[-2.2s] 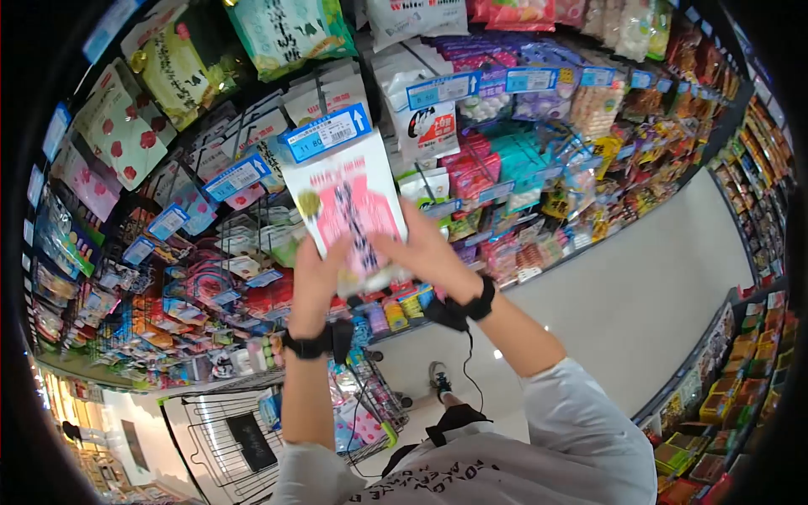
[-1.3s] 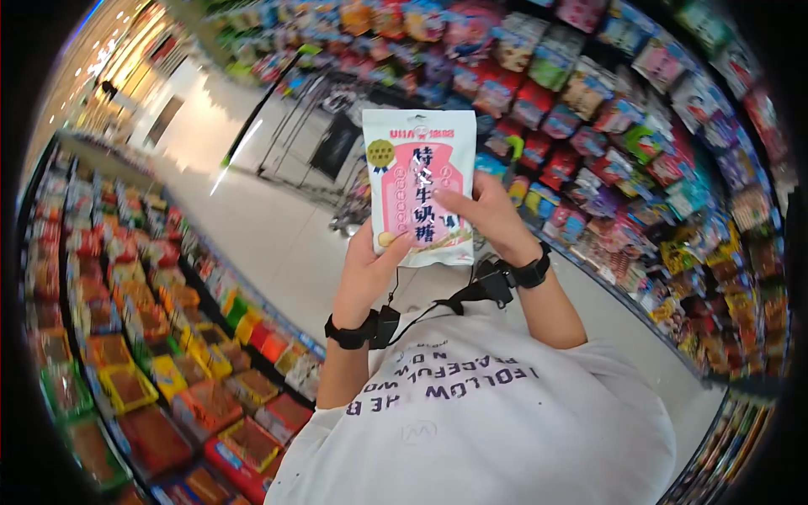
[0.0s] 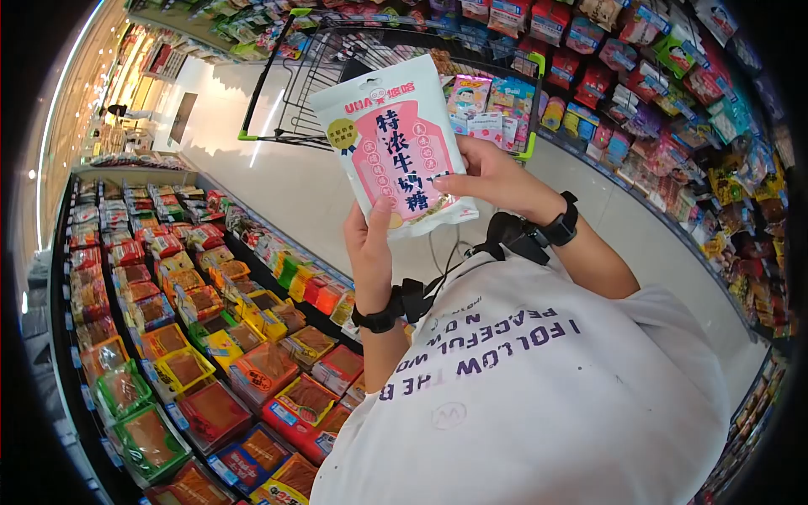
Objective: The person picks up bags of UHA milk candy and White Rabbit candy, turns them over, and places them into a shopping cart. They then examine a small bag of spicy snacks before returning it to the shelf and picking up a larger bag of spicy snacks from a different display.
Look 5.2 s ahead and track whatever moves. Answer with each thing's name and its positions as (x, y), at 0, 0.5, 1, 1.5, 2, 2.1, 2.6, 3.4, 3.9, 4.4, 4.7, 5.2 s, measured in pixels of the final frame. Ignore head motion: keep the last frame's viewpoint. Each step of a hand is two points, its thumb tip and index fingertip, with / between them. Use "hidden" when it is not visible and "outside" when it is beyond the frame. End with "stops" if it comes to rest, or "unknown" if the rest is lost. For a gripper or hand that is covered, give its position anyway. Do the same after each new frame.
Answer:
pink and white UHA milk candy bag: (395, 149) (370, 107) (447, 106) (452, 91) (429, 72) (425, 76) (454, 96) (445, 108) (445, 108) (445, 108) (445, 108) hidden
wire shopping cart with green corners: (398, 91) (398, 91) (398, 91) (398, 91) (398, 91) (398, 91) (398, 91) (396, 105) (386, 82) (420, 102) (443, 115) (460, 127)
left hand: (380, 200)/(384, 181) (428, 113)/(411, 97) (492, 64)/(483, 61) (475, 50)/(459, 34) (370, 25)/(378, 21) (360, 25)/(369, 21) (400, 69)/(409, 72) (411, 87)/(412, 88) (417, 146)/(419, 135) (434, 167)/(427, 166) (458, 188)/(459, 185) (621, 85)/(624, 78)
right hand: (438, 184)/(425, 156) (456, 128)/(453, 88) (530, 44)/(516, 36) (509, 18)/(499, 14) (386, 16)/(396, 7) (380, 21)/(390, 13) (419, 43)/(420, 48) (485, 143)/(490, 144) (524, 157)/(531, 158) (530, 185)/(534, 187) (613, 214)/(610, 213) (769, 180)/(765, 180)

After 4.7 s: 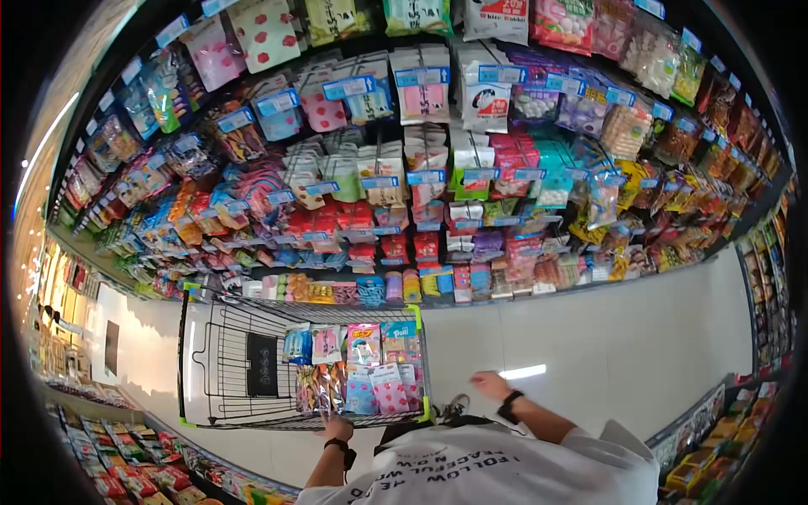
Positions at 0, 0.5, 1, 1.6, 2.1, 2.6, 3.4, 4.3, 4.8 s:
White Rabbit candy bag: (487, 98) (487, 98) (483, 97) (482, 159) (340, 415) outside (273, 463) (343, 344) (331, 338)
wire shopping cart with green corners: (307, 362) (328, 368) stops
left hand: (344, 419)/(345, 414) (402, 302)/(406, 288) (487, 101)/(470, 99) (495, 146)/(484, 144) (365, 470)/(340, 452) outside outside (361, 404)/(358, 391) (299, 385)/(304, 375)
right hand: (471, 383)/(471, 382) (606, 235)/(603, 238) (505, 109)/(504, 93) (510, 153)/(503, 142) (357, 460)/(336, 434) outside outside (368, 362)/(356, 353) (305, 353)/(305, 346)

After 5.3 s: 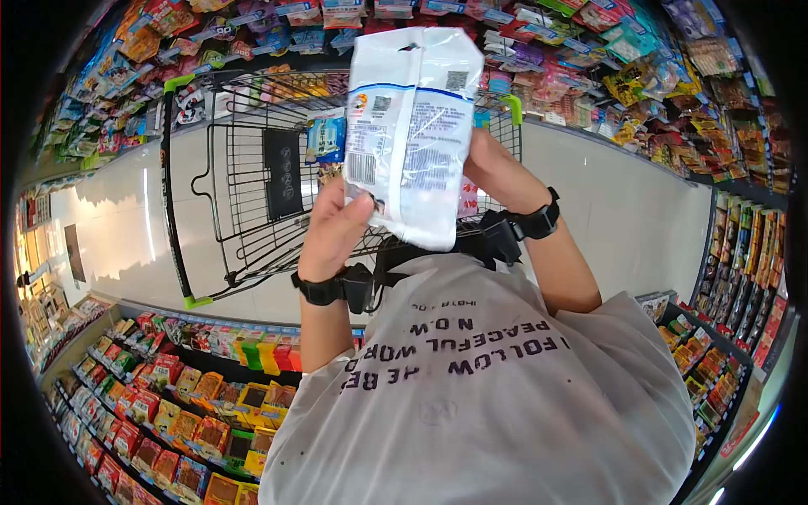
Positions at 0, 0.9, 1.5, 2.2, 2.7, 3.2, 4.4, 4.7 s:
White Rabbit candy bag: (409, 136) (414, 166) (408, 144) (408, 144) (408, 144) hidden hidden hidden
White Rabbit candy bag: hidden hidden hidden hidden outside (633, 43) (419, 388) (494, 319)
left hand: (371, 200)/(383, 171) (396, 181)/(395, 169) (400, 169)/(397, 170) (631, 0)/outside outside (612, 66)/(585, 36) (405, 369)/(391, 349) (460, 337)/(441, 310)
right hand: (460, 135)/(417, 130) (421, 172)/(419, 165) (423, 168)/(419, 167) (670, 36)/(663, 26) outside (623, 59)/(605, 44) (390, 350)/(372, 317) (524, 245)/(534, 192)

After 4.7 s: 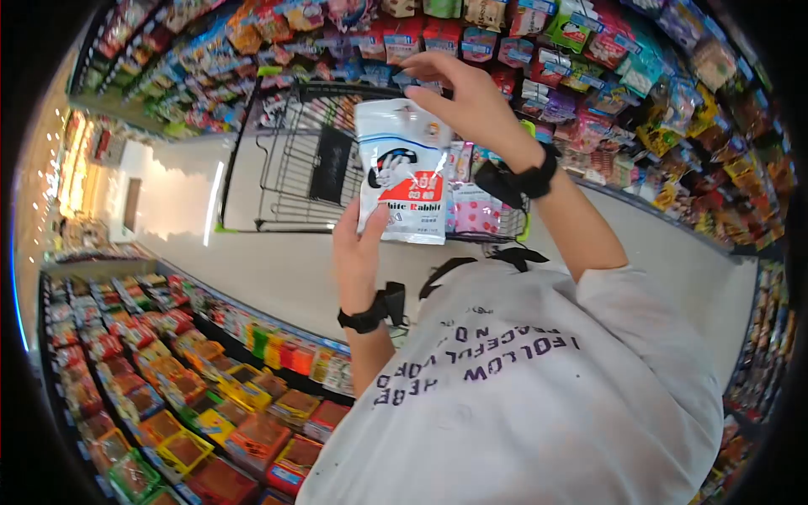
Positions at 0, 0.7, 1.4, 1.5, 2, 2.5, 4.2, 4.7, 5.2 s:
White Rabbit candy bag: (404, 172) (562, 139) (557, 131) (561, 130) (579, 107) (527, 119) (453, 159) (410, 161) hidden
left hand: (384, 207)/(381, 194) (542, 139)/(531, 141) (552, 165)/(533, 145) (558, 162)/(540, 141) (587, 161)/(589, 130) (532, 154)/(518, 140) (303, 190)/(309, 184) (215, 309)/(221, 302) (118, 342)/(119, 338)
right hand: (409, 92)/(412, 61) (581, 166)/(563, 158) (590, 149)/(563, 141) (592, 153)/(566, 141) (594, 128)/(564, 107) (568, 134)/(550, 122) (467, 164)/(470, 163) (408, 209)/(414, 209) (226, 249)/(229, 249)

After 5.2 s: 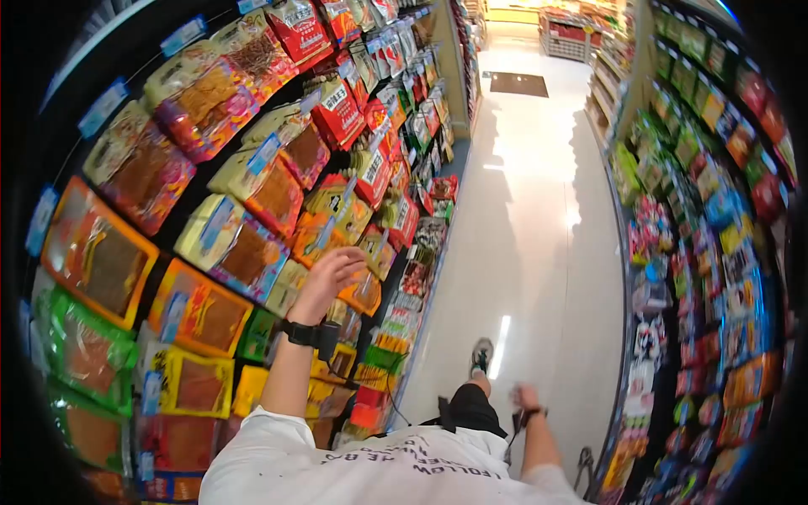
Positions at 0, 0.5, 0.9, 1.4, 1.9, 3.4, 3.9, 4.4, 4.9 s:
red spicy snack bag with yellow alien: (377, 117) (377, 117) (359, 54) (357, 103) (382, 92) (396, 100) (336, 135) (304, 228) (348, 183)
left hand: (348, 259)/(360, 253) (355, 109)/(354, 111) (361, 75)/(344, 74) (366, 72)/(361, 75) (394, 64)/(387, 70) (405, 97)/(396, 101) (347, 117)/(339, 122) (325, 154)/(327, 144) (347, 181)/(353, 180)
right hand: (516, 387)/(515, 388) (396, 86)/(388, 82) (374, 66)/(366, 64) (370, 66)/(364, 71) (399, 55)/(394, 60) (430, 92)/(421, 94) (391, 111)/(381, 115) (371, 119)/(360, 125) (359, 126)/(352, 132)

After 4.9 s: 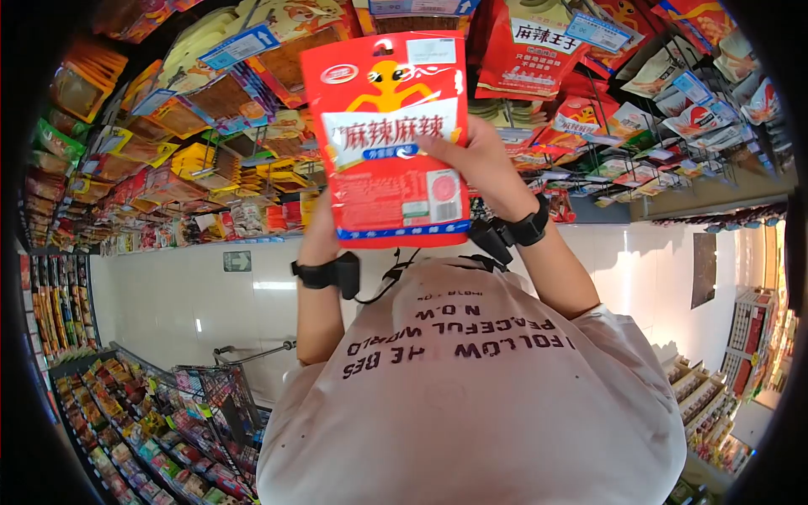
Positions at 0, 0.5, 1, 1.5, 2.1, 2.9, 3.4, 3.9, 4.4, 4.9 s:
red spicy snack bag with yellow alien: (391, 139) (451, 132) (538, 121) (578, 154) (591, 197) (681, 229) (668, 169) (659, 118) (655, 103) (638, 94)
left hand: (324, 174)/(356, 166) (416, 173)/(410, 153) (468, 156)/(468, 137) (535, 191)/(531, 169) (568, 217)/(557, 210) (675, 219)/(670, 216) (666, 91)/(664, 75) (674, 96)/(691, 78) (663, 90)/(683, 80) (614, 143)/(623, 142)
right hand: (421, 141)/(418, 128) (481, 149)/(476, 136) (561, 152)/(555, 139) (606, 185)/(600, 173) (620, 199)/(600, 190) (704, 228)/(692, 187) (685, 175)/(685, 154) (681, 121)/(678, 107) (684, 113)/(684, 104) (666, 95)/(664, 93)

